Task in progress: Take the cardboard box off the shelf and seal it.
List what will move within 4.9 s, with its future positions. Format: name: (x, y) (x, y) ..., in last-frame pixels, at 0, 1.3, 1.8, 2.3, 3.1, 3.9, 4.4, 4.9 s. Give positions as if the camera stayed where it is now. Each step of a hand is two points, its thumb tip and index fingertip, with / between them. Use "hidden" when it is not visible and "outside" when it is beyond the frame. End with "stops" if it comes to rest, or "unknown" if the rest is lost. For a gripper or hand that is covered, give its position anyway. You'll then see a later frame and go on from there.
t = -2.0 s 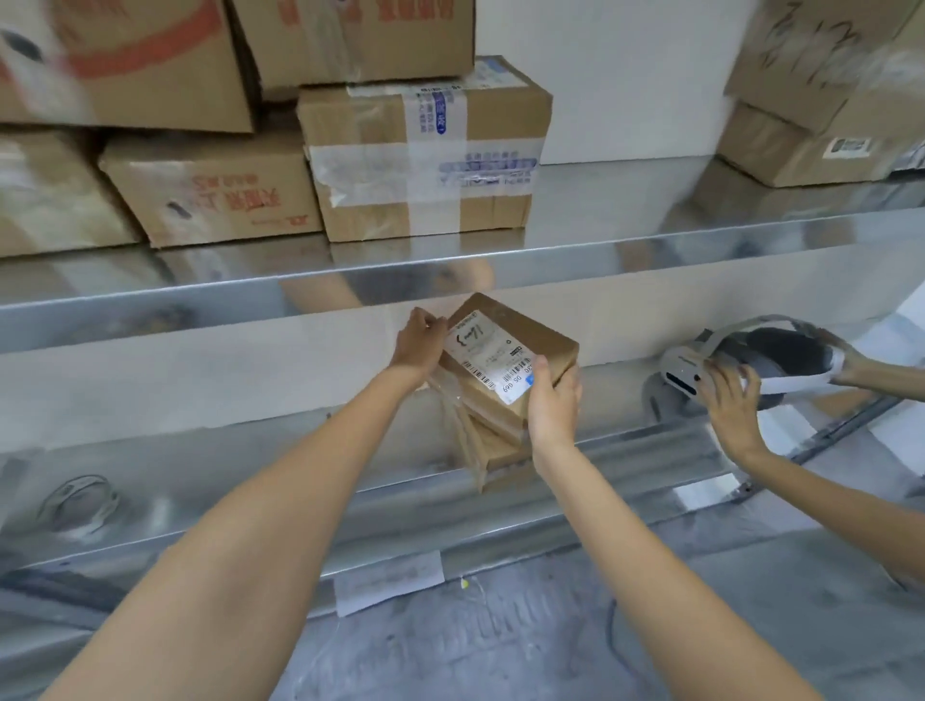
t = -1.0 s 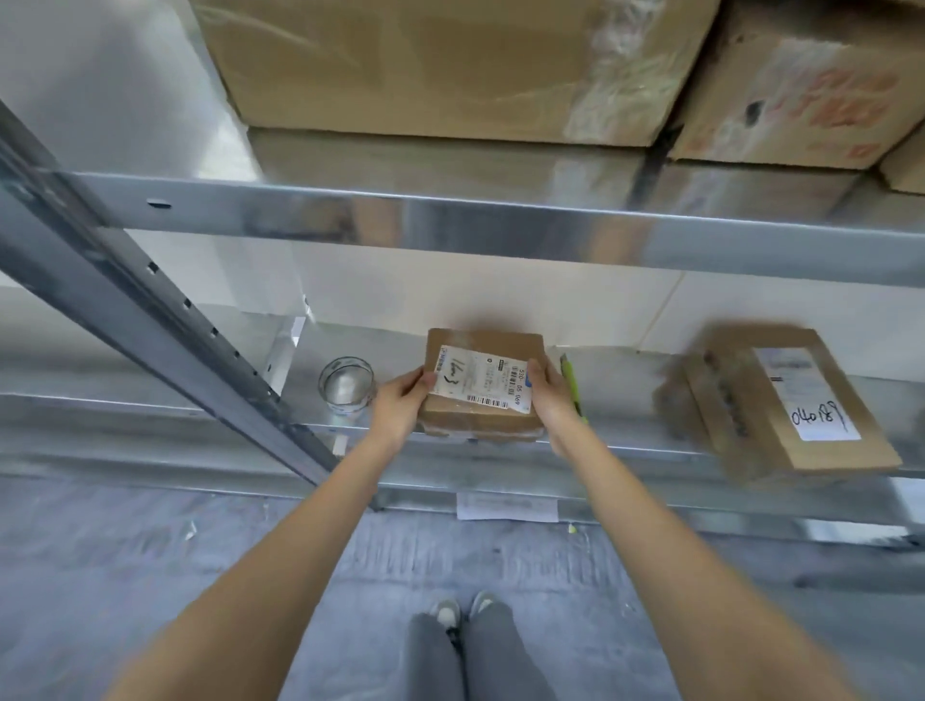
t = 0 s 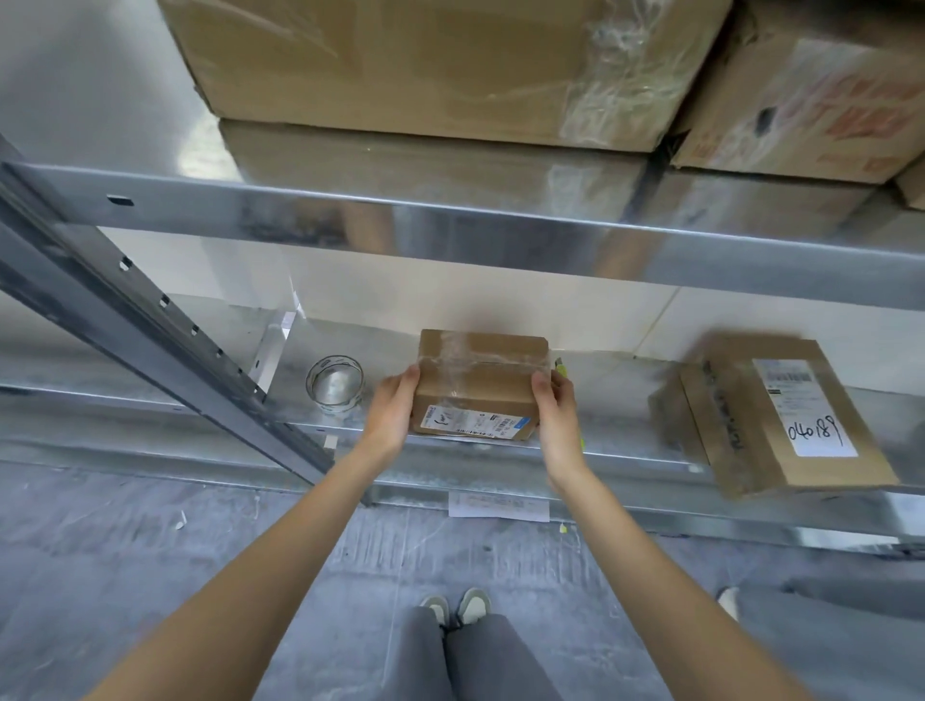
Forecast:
roll of clear tape: (335, 383) (326, 390) (448, 421) (463, 418) (472, 426) (455, 430) (476, 436) (448, 468)
left hand: (418, 358)/(438, 390) (334, 406)/(339, 414) (461, 417)/(465, 415) (475, 416)/(479, 412) (482, 424)/(488, 425) (476, 422)/(476, 428) (487, 456)/(486, 485) (457, 424)/(460, 477)
right hand: (534, 374)/(532, 373) (520, 408)/(551, 381) (462, 395)/(460, 380) (473, 388)/(468, 385) (494, 398)/(489, 398) (505, 416)/(497, 424) (498, 395)/(512, 396) (481, 338)/(493, 337)

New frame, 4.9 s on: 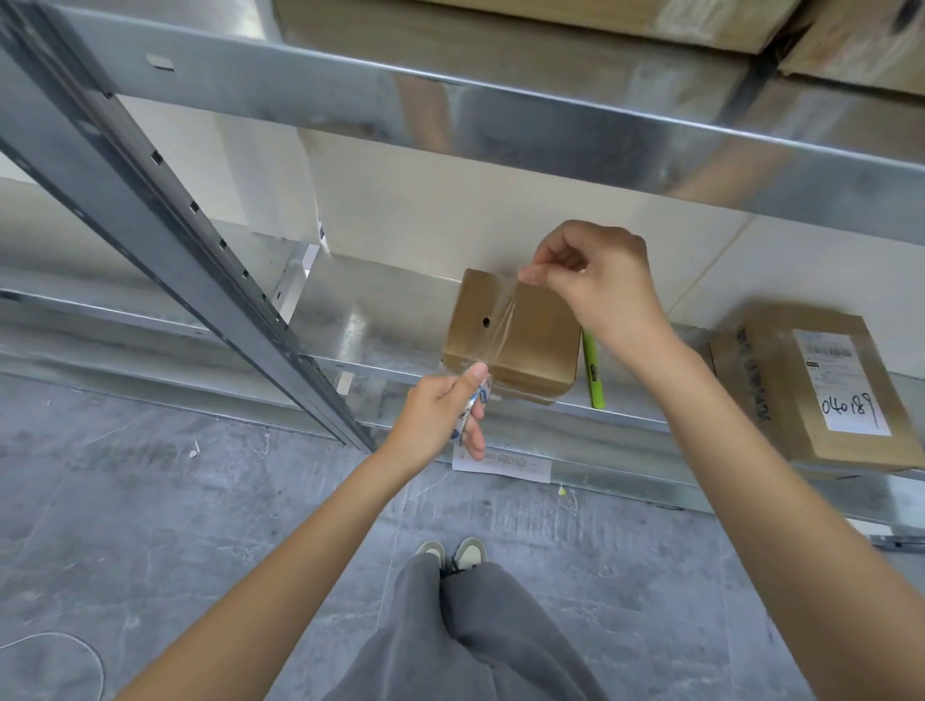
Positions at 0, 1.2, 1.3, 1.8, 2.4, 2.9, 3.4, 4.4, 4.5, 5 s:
small cardboard box with white and blue label: (513, 332) (513, 332) (513, 327) (512, 342) (506, 352) (515, 347) (500, 357) (478, 332) stops
roll of clear tape: (471, 406) (468, 396) (466, 396) (442, 393) (428, 389) (420, 388) (421, 359) (409, 281) (407, 285) (398, 302)
left hand: (485, 363)/(482, 417) (477, 369)/(483, 400) (478, 367)/(472, 385) (464, 378)/(461, 327) (458, 378)/(465, 330) (453, 372)/(465, 327) (442, 367)/(407, 323) (367, 283)/(383, 268) (367, 289)/(381, 270) (373, 308)/(376, 290)
right hand: (519, 274)/(533, 272) (499, 272)/(512, 271) (498, 275)/(511, 275) (516, 305)/(519, 313) (483, 372)/(512, 302) (474, 395)/(455, 346) (469, 380)/(513, 305) (494, 320)/(506, 284) stops

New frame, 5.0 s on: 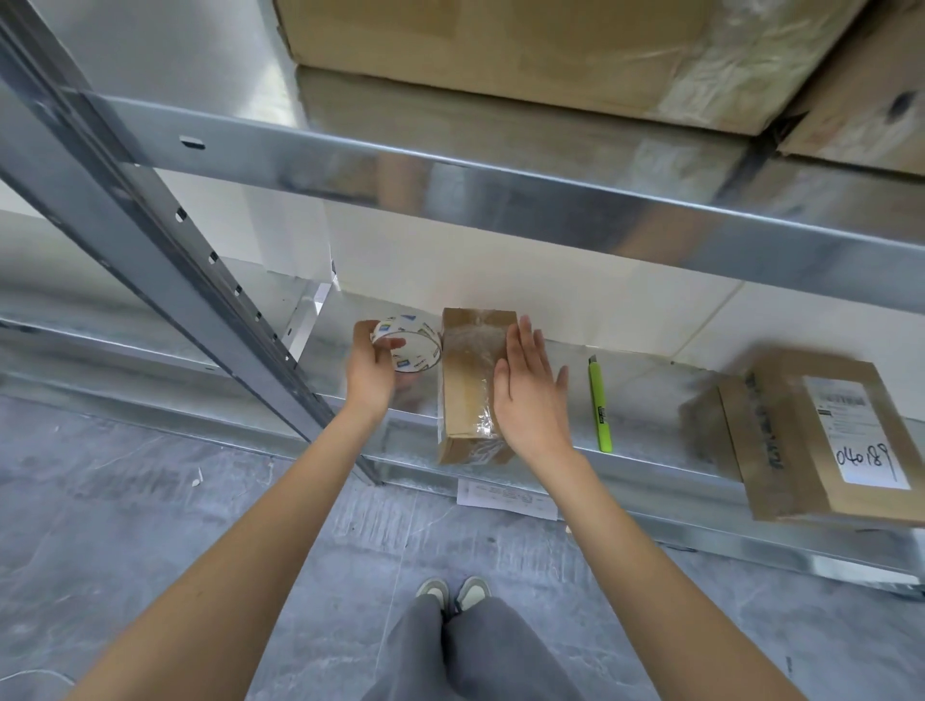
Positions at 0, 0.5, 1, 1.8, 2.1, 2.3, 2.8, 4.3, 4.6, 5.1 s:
small cardboard box with white and blue label: (481, 379) (482, 378) (506, 381) (493, 385) (494, 385) (494, 385) (496, 383) (528, 364) (534, 369) (516, 365)
roll of clear tape: (406, 344) (405, 351) (497, 330) (487, 335) (486, 334) (439, 333) (431, 334) (560, 324) (548, 320) (469, 290)
left hand: (382, 350)/(385, 332) (409, 352)/(402, 353) (489, 330)/(466, 321) (455, 328)/(457, 321) (453, 330)/(449, 332) (405, 350)/(410, 325) (407, 339)/(409, 331) (515, 322)/(514, 305) (504, 315)/(507, 298) (422, 293)/(446, 258)
right hand: (505, 360)/(516, 322) (442, 381)/(459, 325) (527, 379)/(538, 323) (518, 379)/(528, 340) (509, 381)/(526, 344) (508, 379)/(528, 343) (448, 371)/(493, 327) (516, 356)/(543, 331) (520, 359)/(566, 323) (526, 355)/(549, 311)

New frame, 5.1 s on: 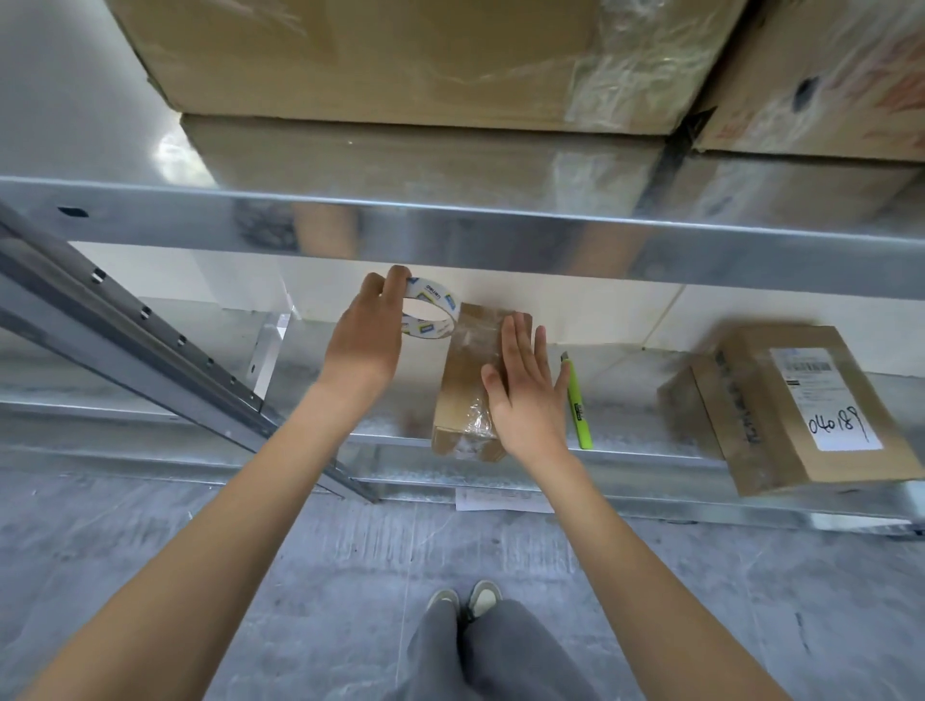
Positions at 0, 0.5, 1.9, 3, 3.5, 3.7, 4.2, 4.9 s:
small cardboard box with white and blue label: (481, 379) (488, 373) (474, 400) (464, 401) stops
roll of clear tape: (425, 308) (421, 343) (479, 350) (462, 356) stops
green utility knife: (577, 402) (577, 402) (577, 402) (577, 402) (576, 391) (569, 387) (535, 389) (531, 390)
left hand: (376, 317)/(397, 278) (373, 360)/(397, 323) (447, 337)/(441, 329) (517, 372)/(479, 364) (500, 363)/(476, 364) (499, 355)/(478, 363) stops
right hand: (492, 366)/(509, 317) (497, 361)/(500, 318) (493, 405)/(524, 350) (492, 404)/(517, 358) (566, 394)/(593, 378) (569, 409)/(575, 394) (541, 395)/(518, 396) (541, 396)/(521, 405)

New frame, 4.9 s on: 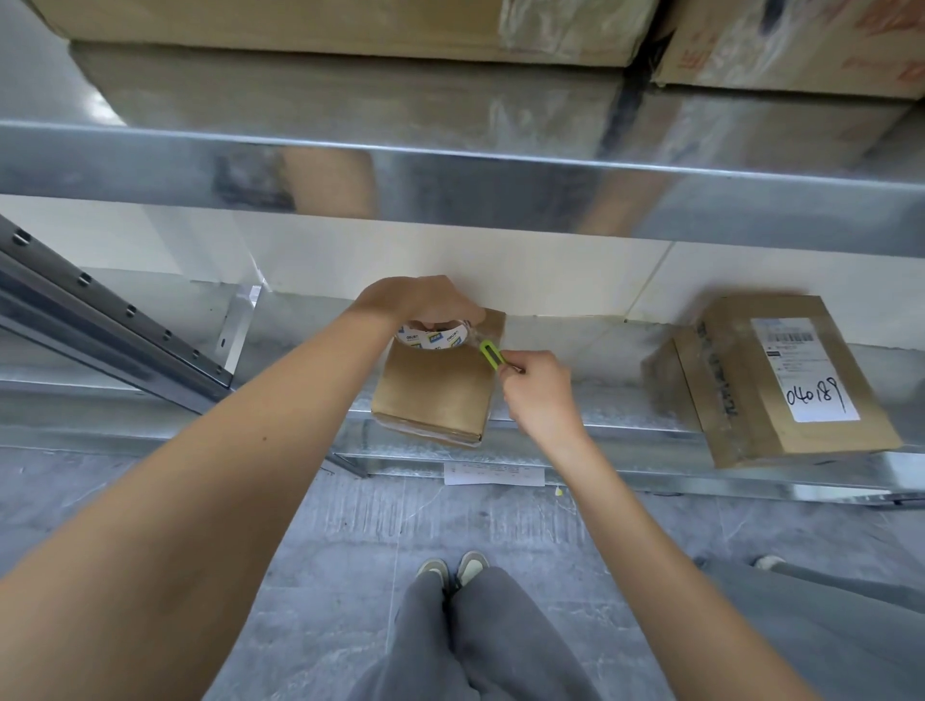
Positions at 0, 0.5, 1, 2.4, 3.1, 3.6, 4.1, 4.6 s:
small cardboard box with white and blue label: (438, 374) (438, 374) (438, 374) (438, 374) (438, 374) (441, 361) (442, 364) (479, 356)
roll of clear tape: (432, 331) (430, 330) (425, 330) (434, 336) (409, 325) (287, 338) (293, 346) (293, 346)
green utility knife: (500, 361) (561, 365) hidden hidden (529, 378) stops
left hand: (474, 323)/(449, 329) (470, 323)/(455, 342) (466, 322)/(459, 338) (448, 308)/(441, 328) (420, 319)/(428, 328) (312, 344)/(312, 368) (359, 298)/(358, 277) (411, 324)/(406, 311)
right hand: (514, 368)/(494, 378) (568, 384)/(565, 347) (492, 351)/(517, 322) (453, 294)/(446, 298) (419, 299)/(461, 295) (377, 400)/(449, 383) (409, 437)/(448, 360) (467, 326)/(460, 319)

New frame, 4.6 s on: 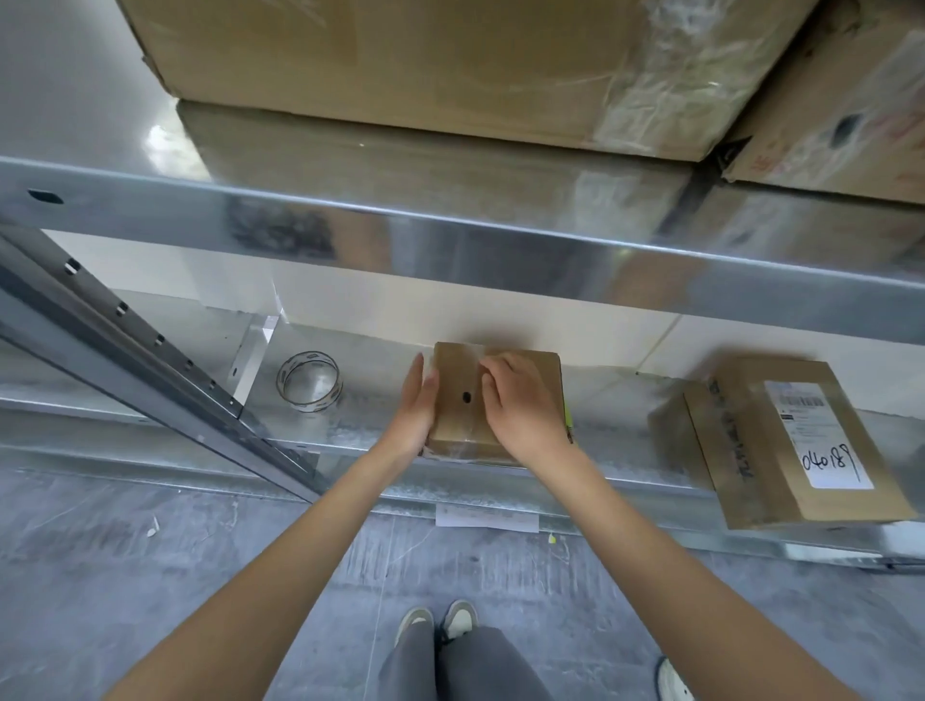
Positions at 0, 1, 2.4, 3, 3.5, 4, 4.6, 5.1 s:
small cardboard box with white and blue label: (496, 402) (494, 399) (489, 406) (487, 400) (488, 394) (484, 406) stops
left hand: (433, 367)/(426, 353) (436, 364)/(439, 347) (422, 350)/(439, 347) (421, 340)/(444, 348) (421, 337)/(444, 353) (431, 365)/(450, 365) (423, 383)/(445, 386) (421, 376)/(447, 387)
right hand: (491, 373)/(482, 364) (457, 368)/(469, 325) (513, 367)/(551, 377) (443, 366)/(451, 323) (442, 442)/(456, 371) (508, 370)/(548, 374) (445, 392)/(456, 351) (465, 477)/(483, 412)

